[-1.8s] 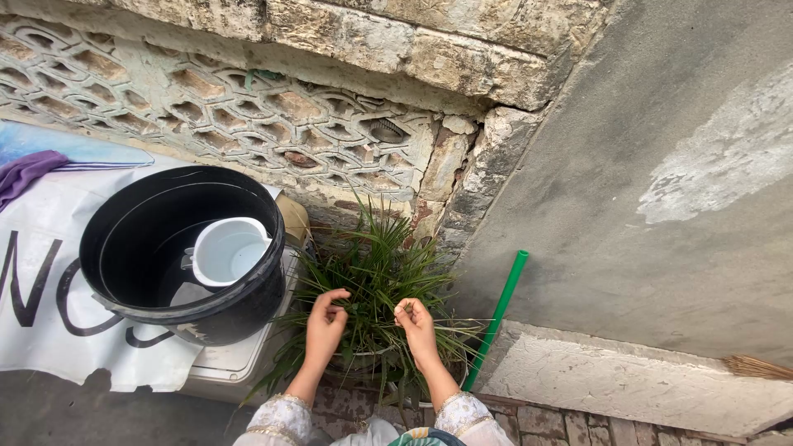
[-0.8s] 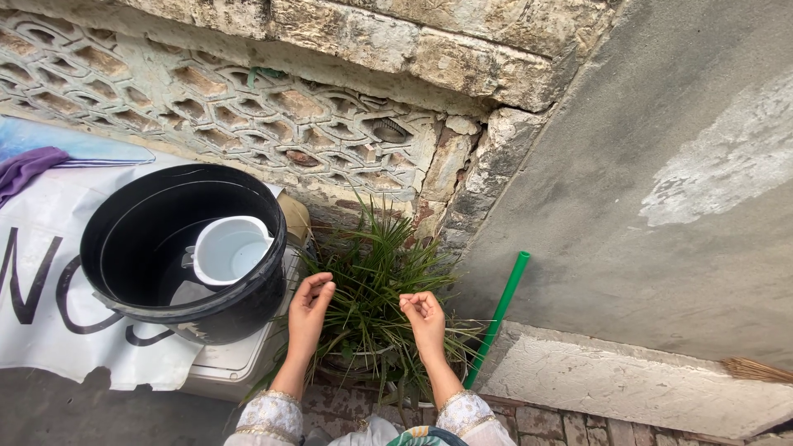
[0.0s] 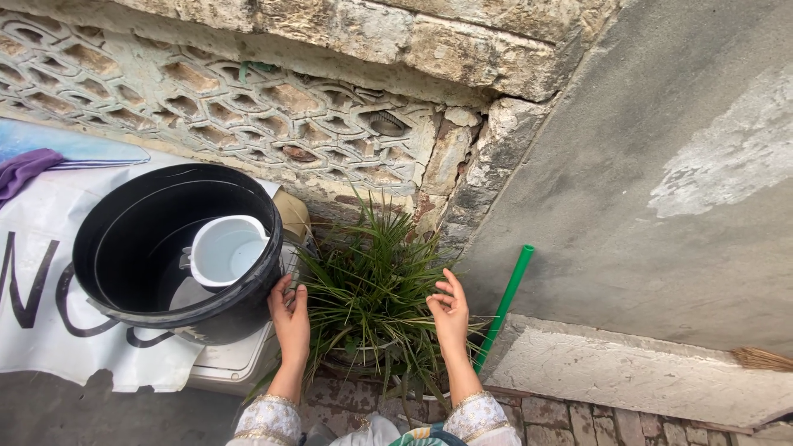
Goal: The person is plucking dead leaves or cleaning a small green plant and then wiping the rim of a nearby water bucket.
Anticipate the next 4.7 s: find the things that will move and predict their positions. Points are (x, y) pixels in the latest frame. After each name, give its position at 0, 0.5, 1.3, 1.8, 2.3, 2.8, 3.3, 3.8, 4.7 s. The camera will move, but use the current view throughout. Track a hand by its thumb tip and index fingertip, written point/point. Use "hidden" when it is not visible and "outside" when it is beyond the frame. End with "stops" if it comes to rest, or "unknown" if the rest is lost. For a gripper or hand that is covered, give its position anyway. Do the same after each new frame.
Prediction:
right hand: (429, 297)/(443, 270) (469, 290)/(470, 281) (414, 269)/(411, 260) (417, 263)/(417, 256) (448, 262)/(446, 258) (478, 267)/(485, 269) (493, 288)/(497, 275) (469, 279)/(476, 268) (404, 256)/(416, 242)

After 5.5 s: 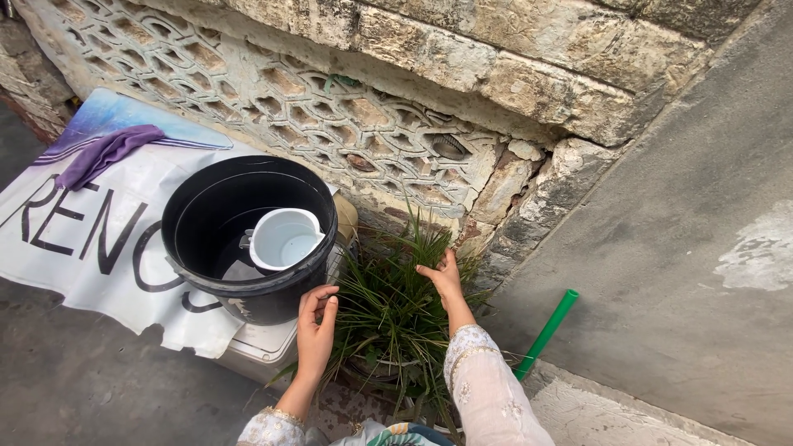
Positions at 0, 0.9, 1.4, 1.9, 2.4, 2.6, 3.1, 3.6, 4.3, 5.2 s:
left hand: (334, 299)/(337, 289) (402, 304)/(400, 289) (417, 314)/(417, 305) (414, 310)/(416, 306) (421, 317)/(422, 311) (421, 318)/(423, 313) (425, 320)/(427, 315) (400, 301)/(401, 300) (404, 321)/(405, 323) (406, 313)/(407, 302)
right hand: (417, 266)/(448, 247) (409, 297)/(413, 298) (412, 312)/(413, 307) (422, 319)/(435, 291) (430, 319)/(433, 316) (430, 320)/(432, 320) (433, 320)/(431, 322) (457, 321)/(450, 325) (463, 306)/(461, 306) (421, 281)/(424, 289)

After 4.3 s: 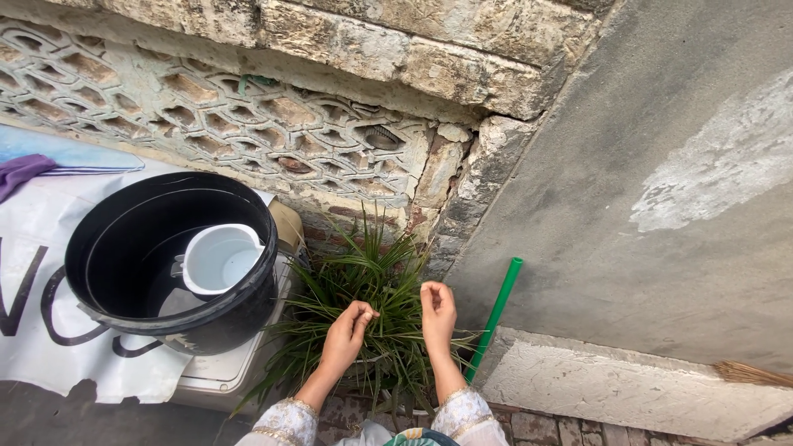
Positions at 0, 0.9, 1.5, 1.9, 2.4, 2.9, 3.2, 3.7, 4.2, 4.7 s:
left hand: (369, 313)/(370, 315) (369, 304)/(368, 294) (368, 300)/(367, 295) (363, 295)/(363, 285) (321, 289)/(328, 278) (288, 291)/(300, 282) (285, 294)/(299, 285) (286, 298)/(300, 289) (288, 299)/(301, 289) (271, 309)/(284, 299)
right hand: (423, 288)/(422, 288) (380, 272)/(384, 279) (368, 307)/(372, 306) (377, 298)/(377, 301) (422, 282)/(416, 276) (435, 273)/(435, 266) (407, 290)/(405, 286) (399, 298)/(399, 289) (388, 305)/(386, 296) (367, 310)/(366, 296)

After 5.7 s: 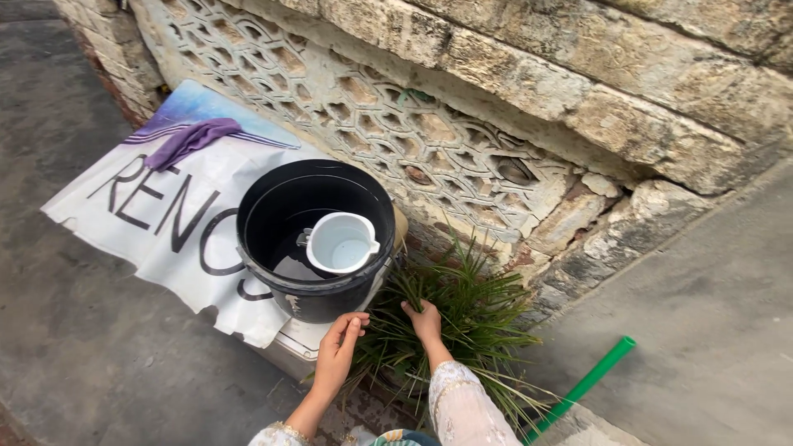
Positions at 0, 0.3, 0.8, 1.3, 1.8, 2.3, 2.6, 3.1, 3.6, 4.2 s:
left hand: (356, 322)/(367, 317) (393, 330)/(394, 320) (424, 339)/(430, 316) (438, 343)/(440, 333) (443, 339)/(449, 323) (441, 341)/(450, 325) (437, 339)/(447, 320) (435, 336)/(436, 331) (431, 332)/(429, 328) (417, 328)/(419, 315)
right hand: (402, 302)/(407, 304) (420, 324)/(416, 328) (432, 334)/(430, 331) (448, 338)/(448, 340) (453, 340)/(452, 340) (448, 341)/(450, 341) (444, 339)/(447, 341) (443, 338)/(446, 337) (437, 337)/(441, 335) (450, 331)/(450, 331)

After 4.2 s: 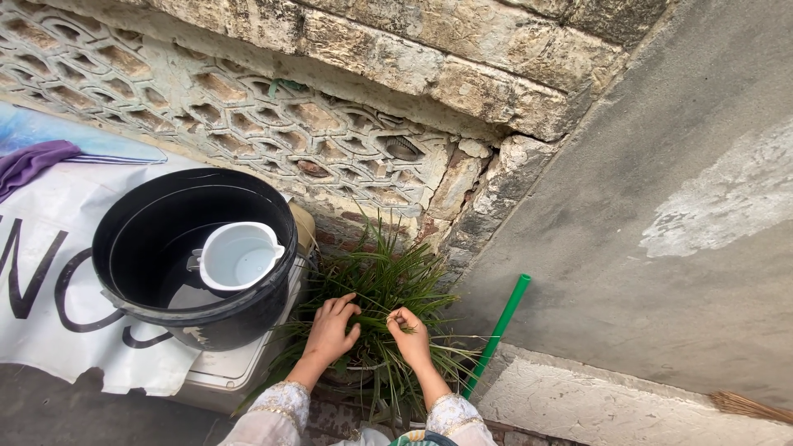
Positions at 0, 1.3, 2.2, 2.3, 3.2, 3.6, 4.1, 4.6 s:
left hand: (357, 326)/(356, 313) (382, 328)/(385, 317) (392, 331)/(391, 316) (392, 331)/(392, 316) (384, 320)/(382, 312) (383, 317)/(381, 312) (378, 316)/(376, 310) (337, 290)/(339, 290)
right hand: (389, 319)/(389, 320) (391, 330)/(391, 321) (382, 331)/(379, 330) (382, 332)/(380, 332) (388, 321)/(389, 318) (388, 319)/(390, 319) (381, 322)/(385, 322) (403, 312)/(401, 318)

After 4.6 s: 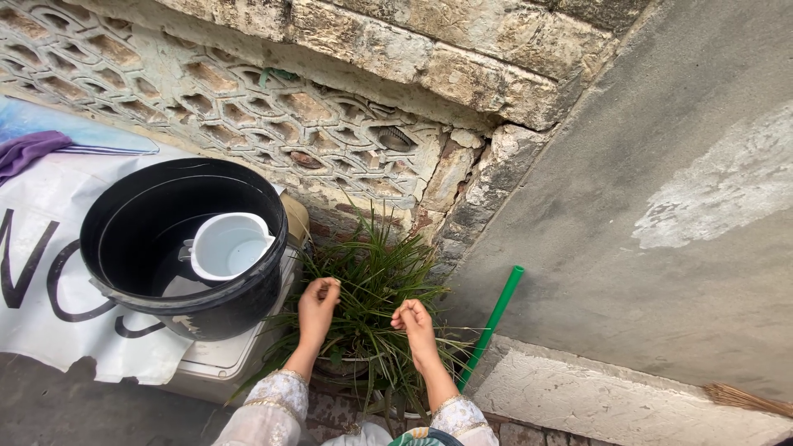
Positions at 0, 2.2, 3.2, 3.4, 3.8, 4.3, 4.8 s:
left hand: (337, 284)/(338, 284) (333, 289)/(338, 289) (370, 280)/(368, 273) (369, 285)/(369, 278) (369, 291)/(369, 283) (354, 274)/(354, 275) (303, 268)/(305, 268)
right hand: (402, 306)/(400, 312) outside (377, 280)/(380, 274) (377, 284)/(381, 277) (376, 289)/(379, 284) (382, 298)/(384, 295) (429, 299)/(427, 301)

